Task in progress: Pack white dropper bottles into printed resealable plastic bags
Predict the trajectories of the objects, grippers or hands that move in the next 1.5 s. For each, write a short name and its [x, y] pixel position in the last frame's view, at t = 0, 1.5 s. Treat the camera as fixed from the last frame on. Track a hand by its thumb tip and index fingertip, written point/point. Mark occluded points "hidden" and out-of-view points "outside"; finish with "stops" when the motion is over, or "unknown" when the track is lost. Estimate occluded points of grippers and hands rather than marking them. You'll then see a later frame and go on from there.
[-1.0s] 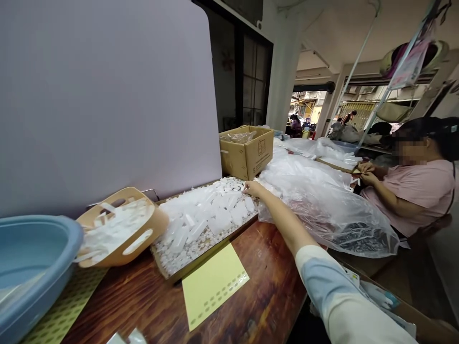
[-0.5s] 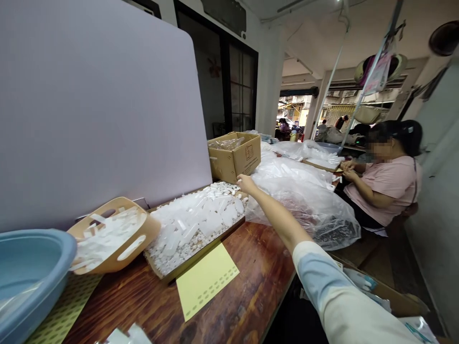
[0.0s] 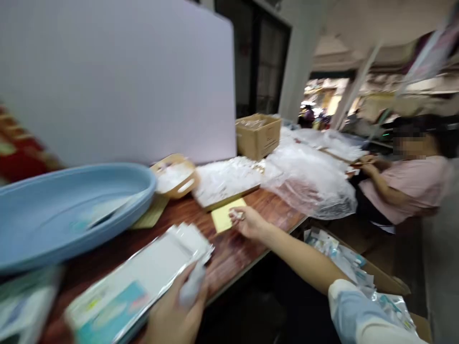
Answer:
pair of white dropper bottles: [191, 286] outside
small white bottle cap: [234, 214] outside
left hand: [207, 280]/[199, 267] outside
right hand: [228, 204]/[223, 207] outside

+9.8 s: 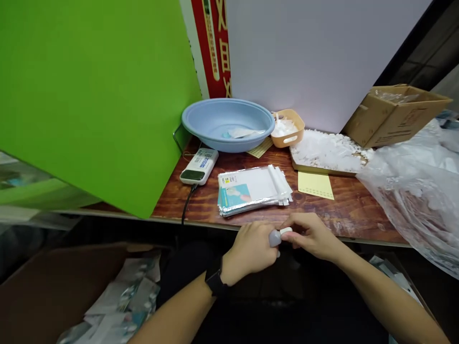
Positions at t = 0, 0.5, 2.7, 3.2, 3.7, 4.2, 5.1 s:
pair of white dropper bottles: [275, 238] [277, 245] hidden [271, 258] [269, 249] [266, 246] [257, 235]
small white bottle cap: [286, 232] [286, 242] hidden [270, 254] [265, 244] [262, 238] [249, 218]
left hand: [273, 242]/[276, 243] [272, 250]/[271, 253] unknown
right hand: [280, 233]/[283, 236] [293, 236]/[299, 252] [312, 189]/[309, 184] [304, 187]/[304, 188] [308, 188]/[304, 190] [309, 190]/[305, 191] [308, 191]/[309, 193]

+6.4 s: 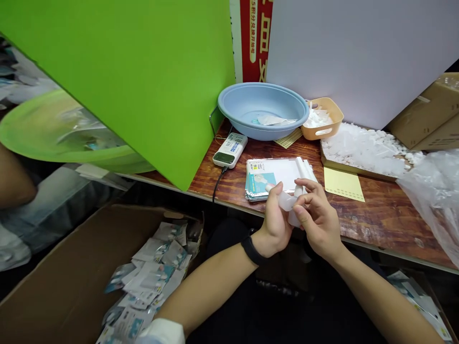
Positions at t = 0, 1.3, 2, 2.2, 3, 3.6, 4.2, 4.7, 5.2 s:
pair of white dropper bottles: [290, 205] [276, 190] [321, 197] [332, 197] [329, 197] [310, 198] [306, 192] [313, 202] [304, 192]
small white bottle cap: hidden [264, 176] [308, 189] [320, 185] [312, 193] hidden hidden hidden hidden
printed resealable plastic bag: [276, 176] [276, 176] [276, 176] [276, 176] [272, 180] [275, 181] [285, 181] [288, 189] [285, 186]
left hand: [281, 182]/[293, 195] [293, 189]/[291, 182] [338, 198]/[330, 189] [348, 210]/[318, 171] [289, 193]/[291, 193] [295, 195]/[302, 179] [326, 223]/[330, 198] [307, 204]/[320, 188] [298, 199]/[304, 175]
right hand: [295, 206]/[294, 212] [305, 199]/[304, 193] [326, 209]/[320, 200] [335, 205]/[328, 197] [333, 195]/[323, 195] [310, 192]/[305, 200] [314, 192]/[309, 192] [313, 196]/[302, 188] [317, 224]/[310, 201]

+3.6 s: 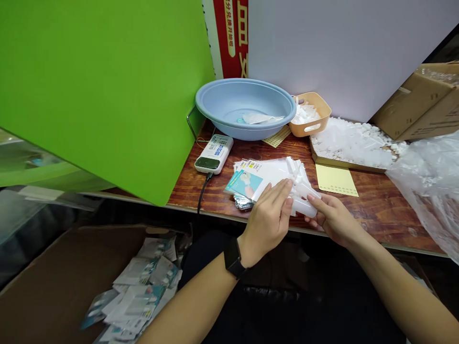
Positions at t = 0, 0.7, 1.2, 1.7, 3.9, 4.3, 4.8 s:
pair of white dropper bottles: [306, 201] [302, 195] [310, 206] [300, 196] [290, 196] [293, 196] [291, 200]
printed resealable plastic bag: [267, 186] [277, 185] [283, 193] [281, 191] [302, 202] [307, 203] [307, 204]
left hand: [290, 201]/[296, 182] [326, 228]/[327, 200] [304, 209]/[316, 190] [293, 205]/[298, 178] [280, 201]/[277, 196] [284, 205]/[287, 204] [286, 202]/[285, 203]
right hand: [306, 195]/[301, 203] [310, 196]/[305, 195] [309, 200]/[296, 190] [317, 232]/[307, 208] [313, 229]/[301, 214] [321, 229]/[315, 212] [332, 206]/[312, 200]

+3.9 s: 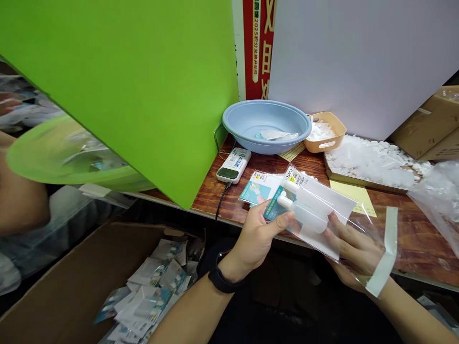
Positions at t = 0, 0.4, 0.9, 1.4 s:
pair of white dropper bottles: [307, 209] [310, 210] [308, 213] [320, 220]
small white bottle cap: [284, 202] [287, 207] [285, 208] [297, 221]
printed resealable plastic bag: [319, 215] [324, 216] [321, 217] [327, 221]
left hand: [299, 213]/[294, 208] [302, 217]/[304, 217] [305, 214]/[302, 215] [319, 231]/[319, 221]
right hand: [328, 245]/[317, 228] [337, 246]/[332, 226] [349, 223]/[328, 215] [339, 223]/[335, 236]

